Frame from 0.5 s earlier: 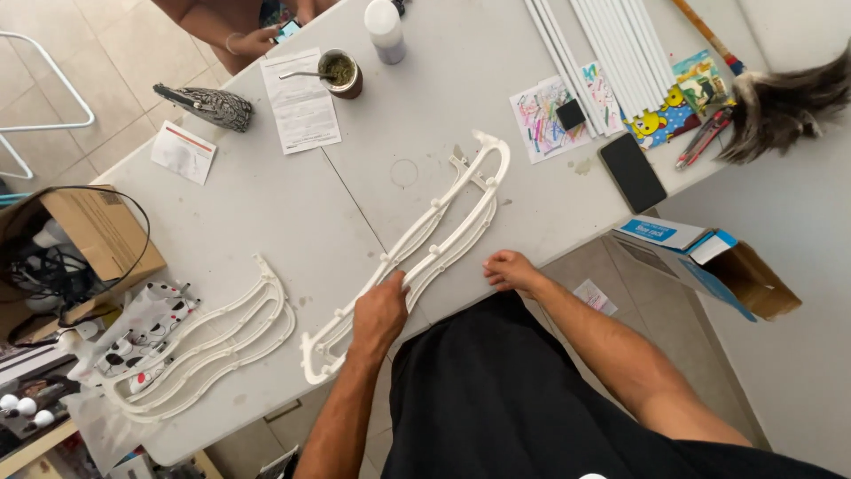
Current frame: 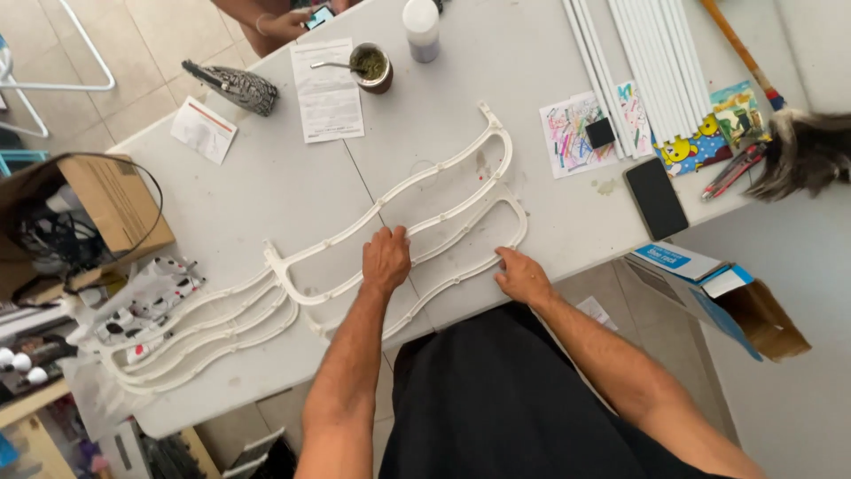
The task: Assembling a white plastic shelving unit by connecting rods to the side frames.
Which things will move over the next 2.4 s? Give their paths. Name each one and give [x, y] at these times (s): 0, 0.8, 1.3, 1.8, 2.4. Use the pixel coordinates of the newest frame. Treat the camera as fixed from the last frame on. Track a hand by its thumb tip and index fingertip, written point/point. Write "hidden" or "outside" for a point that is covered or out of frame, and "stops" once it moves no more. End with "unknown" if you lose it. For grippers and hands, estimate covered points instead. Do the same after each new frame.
white wavy plastic side frame: [396, 216] [404, 206] [403, 209] [417, 211] [400, 215]
white wavy plastic side frame: [425, 273] [433, 263] [421, 254] [414, 273] [414, 273]
left hand: [406, 239]/[400, 236] [385, 250]/[387, 248] [391, 254]/[396, 240] [396, 253]/[401, 240] [389, 361]/[394, 346]
right hand: [498, 274]/[497, 248] [511, 269]/[514, 257] [502, 253]/[510, 238] [499, 279]/[515, 245] [516, 330]/[525, 319]

